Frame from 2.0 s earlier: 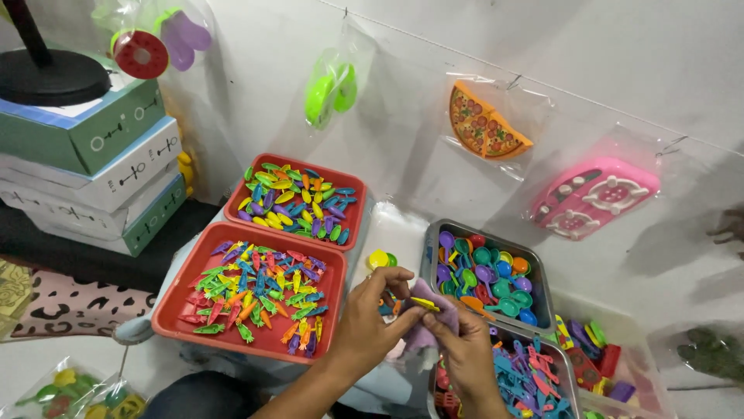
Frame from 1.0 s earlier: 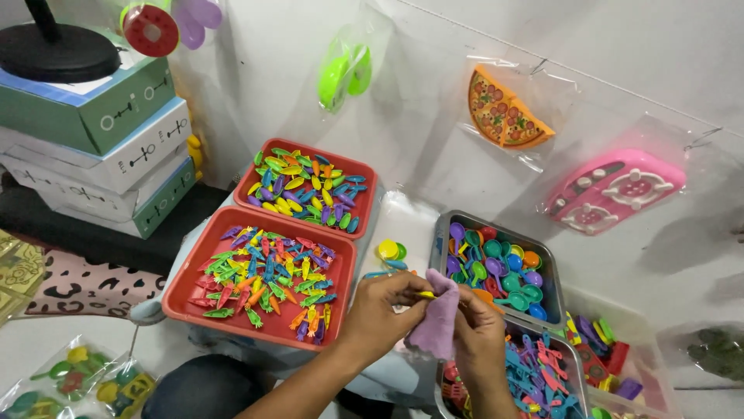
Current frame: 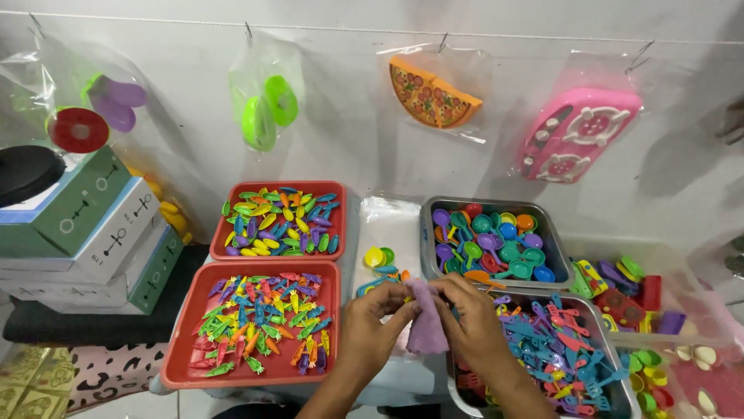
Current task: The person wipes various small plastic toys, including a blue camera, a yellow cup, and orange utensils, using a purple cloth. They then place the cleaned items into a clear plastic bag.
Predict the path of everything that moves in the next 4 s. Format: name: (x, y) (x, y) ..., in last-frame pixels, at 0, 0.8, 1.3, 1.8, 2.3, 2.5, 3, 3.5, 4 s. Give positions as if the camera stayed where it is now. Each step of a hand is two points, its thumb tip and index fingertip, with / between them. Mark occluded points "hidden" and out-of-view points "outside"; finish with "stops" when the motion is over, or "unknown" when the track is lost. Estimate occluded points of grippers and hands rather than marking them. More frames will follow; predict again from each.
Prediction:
purple cloth: (425, 319) (493, 273) (447, 299) (420, 290) (434, 235) (404, 222) stops
small yellow toy piece: (410, 303) (375, 286) (375, 272) (374, 259) hidden hidden hidden hidden hidden
clear plastic bag: hidden hidden hidden hidden hidden hidden (396, 324) (381, 329) (377, 321)
left hand: (416, 311)/(416, 299) (392, 290)/(392, 277) (456, 304)/(435, 244) (392, 280)/(382, 255) (378, 322)/(370, 277) (365, 311)/(364, 272) (370, 313)/(366, 269) (354, 278)/(357, 253) (347, 310)/(372, 280)
right hand: (431, 303)/(426, 292) (557, 257)/(491, 237) (477, 279)/(466, 284) (445, 291)/(444, 287) (449, 224)/(454, 228) (408, 249)/(425, 216) (394, 284)/(391, 272) (393, 317)/(391, 312) (397, 297)/(392, 297)

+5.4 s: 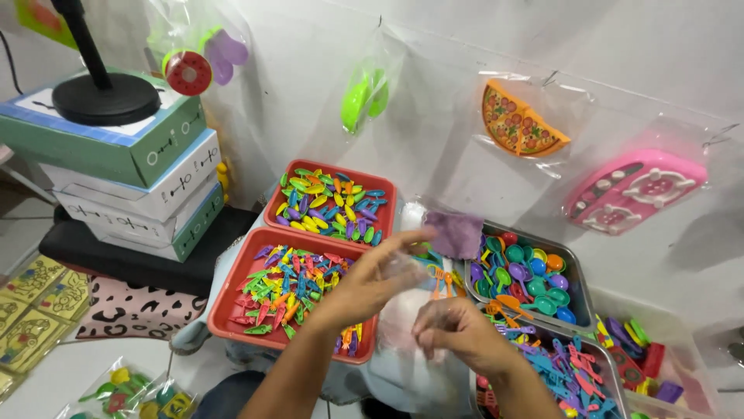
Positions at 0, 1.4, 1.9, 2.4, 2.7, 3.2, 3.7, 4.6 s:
blue toy stove with yellow rings: (428, 277) (418, 271) (407, 262) (525, 256) (565, 267) (513, 276) (511, 278) (504, 295)
clear plastic bag: (409, 314) (421, 268) (383, 295) (455, 291) (447, 296) (428, 335) (453, 348) (450, 350)
left hand: (423, 278)/(434, 235) (390, 241)/(399, 241) (385, 245)/(393, 244) (443, 290)/(453, 297) (429, 284)/(442, 294) (430, 297)/(434, 291) (450, 328)/(455, 322) (450, 315)/(458, 310)
right hand: (422, 343)/(418, 335) (420, 295)/(421, 266) (401, 288)/(409, 247) (529, 251)/(525, 240) (574, 278)/(571, 251) (524, 287)/(531, 265) (511, 291)/(519, 270) (499, 291)/(500, 277)

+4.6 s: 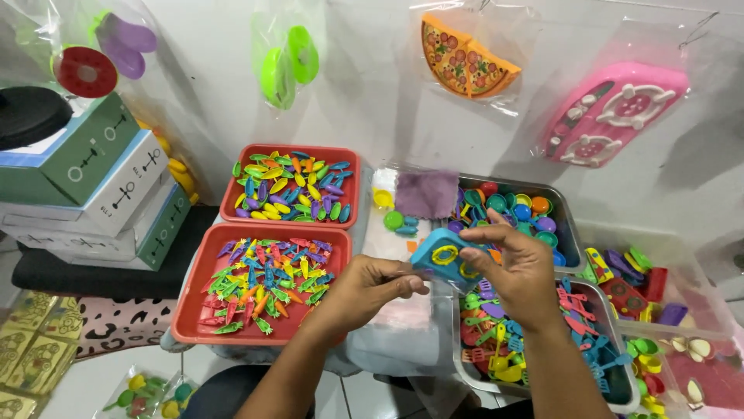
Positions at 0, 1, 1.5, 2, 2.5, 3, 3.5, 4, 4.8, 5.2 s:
blue toy stove with yellow rings: (451, 258) (426, 270) (425, 269) (446, 250) (423, 268) (421, 277) (419, 276) (411, 284) (407, 291) (420, 287)
clear plastic bag: (418, 320) (402, 323) (402, 318) (410, 319) (407, 321) (410, 309) (410, 292) (414, 259) (415, 254) (432, 250)
left hand: (417, 283)/(426, 276) (413, 270)/(421, 265) (405, 270)/(417, 251) (401, 341)/(431, 300) (409, 282)/(412, 270) (410, 285)/(416, 264) (408, 279)/(416, 259) (416, 279)/(417, 244) (402, 262)/(412, 250) (413, 296)/(418, 266)
right hand: (462, 250)/(462, 234) (427, 274)/(424, 246) (451, 268)/(454, 225) (480, 243)/(483, 240) (450, 255)/(449, 250) (442, 264)/(441, 259) (441, 266)/(443, 260) (436, 265)/(436, 259) (431, 278)/(429, 270) (441, 275)/(443, 267)

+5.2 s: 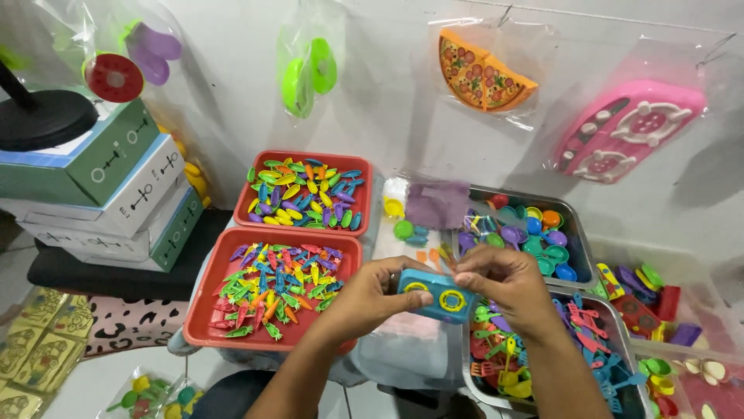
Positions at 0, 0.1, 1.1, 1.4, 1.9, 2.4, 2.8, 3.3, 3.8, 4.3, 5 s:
blue toy stove with yellow rings: (435, 296) (434, 299) (419, 301) (410, 308) (405, 315) (420, 305) (434, 284) (403, 368) (390, 375) (391, 374) (386, 380)
clear plastic bag: (448, 258) (450, 258) (430, 248) (418, 253) (420, 241) (422, 248) (457, 213) (408, 295) (402, 303) (400, 308) (391, 315)
orange toy utensil set: (432, 257) (432, 257) (432, 257) (432, 257) (432, 257) (432, 257) (432, 257) (432, 257) (432, 257) (425, 269) (392, 264)
left hand: (428, 305)/(433, 275) (428, 300)/(434, 272) (423, 277)/(428, 265) (417, 277)/(421, 263) (400, 254)/(406, 245) (422, 284)/(419, 233) (429, 298)/(427, 282) (398, 267)/(410, 261) (400, 272)/(410, 262) (394, 269)/(405, 258) (393, 271)/(402, 262)
right hand: (456, 284)/(458, 276) (453, 290)/(455, 277) (445, 286)/(444, 271) (434, 313)/(427, 294) (427, 312)/(426, 301) (444, 285)/(445, 285) (464, 271)/(466, 268) (421, 328)/(415, 330) (437, 290)/(432, 285) (441, 282)/(452, 282) (442, 260)/(448, 253)

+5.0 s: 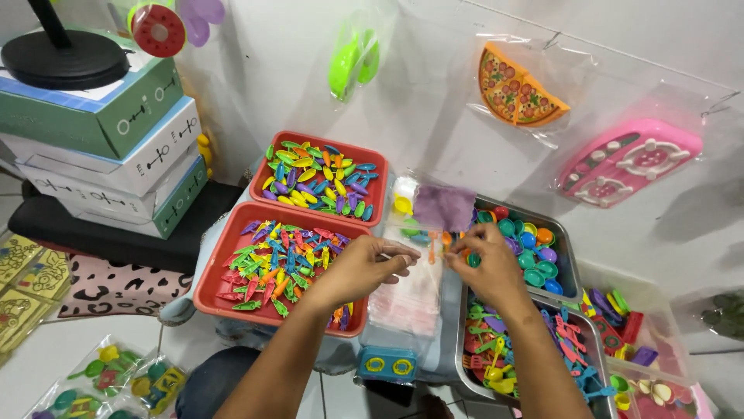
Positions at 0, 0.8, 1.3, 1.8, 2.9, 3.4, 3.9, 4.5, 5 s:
blue toy stove with yellow rings: (388, 365) (393, 370) (400, 371) (404, 366) (406, 364) (406, 365) (405, 365) (406, 367) (411, 365)
clear plastic bag: (399, 305) (401, 317) (407, 317) (413, 321) (415, 331) (415, 331) (413, 332) (418, 334) (421, 324)
orange toy utensil set: (446, 247) (440, 257) (489, 245) (521, 260) (528, 276) (525, 284) (521, 287) (538, 288) (509, 281)
left hand: (407, 263)/(414, 256) (425, 273)/(427, 273) (426, 286)/(436, 270) (441, 303)/(446, 280) (443, 327)/(454, 294) (445, 325)/(452, 303) (445, 327)/(454, 304) (445, 318)/(453, 306) (446, 298)/(452, 286)
right hand: (449, 260)/(455, 255) (452, 280)/(468, 245) (503, 250)/(506, 240) (519, 262)/(530, 253) (488, 275)/(493, 266) (474, 284)/(473, 277) (482, 281)/(480, 279) (451, 290)/(448, 281) (454, 282)/(455, 273)

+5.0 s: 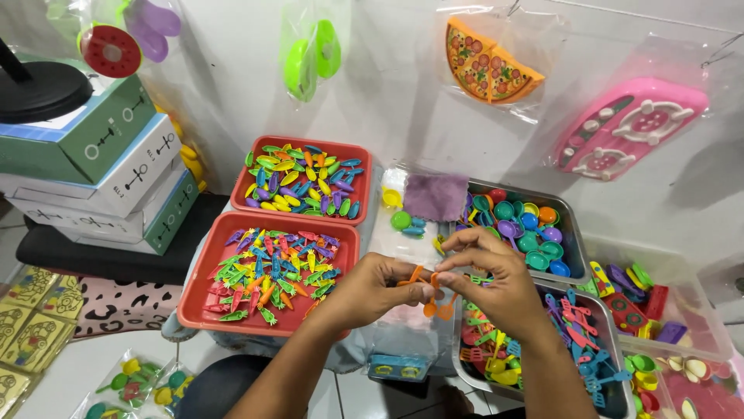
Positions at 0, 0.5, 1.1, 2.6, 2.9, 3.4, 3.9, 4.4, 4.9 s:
blue toy stove with yellow rings: (398, 368) (399, 362) (412, 310) (419, 310) (422, 312) (426, 316) (424, 307) (432, 318) (435, 298)
clear plastic bag: (407, 324) (405, 312) (429, 269) (434, 253) (443, 234) (451, 225) (443, 228) (469, 246) (483, 239)
orange toy utensil set: (431, 292) (424, 275) (465, 257) (449, 252) (441, 257) (452, 243) (440, 256) (457, 276) (464, 263)
left hand: (430, 295)/(437, 280) (423, 274)/(430, 257) (434, 281)/(439, 273) (430, 299)/(434, 286) (431, 301)/(434, 290) (426, 328)/(441, 285) (435, 319)/(425, 293) (433, 340)/(435, 308) (431, 324)/(438, 287)
right hand: (437, 277)/(439, 267) (436, 291)/(440, 286) (473, 272)/(473, 265) (476, 251)/(475, 233) (462, 263)/(459, 225) (466, 252)/(479, 263) (445, 291)/(450, 269) (455, 266)/(445, 243) (449, 251)/(450, 240)

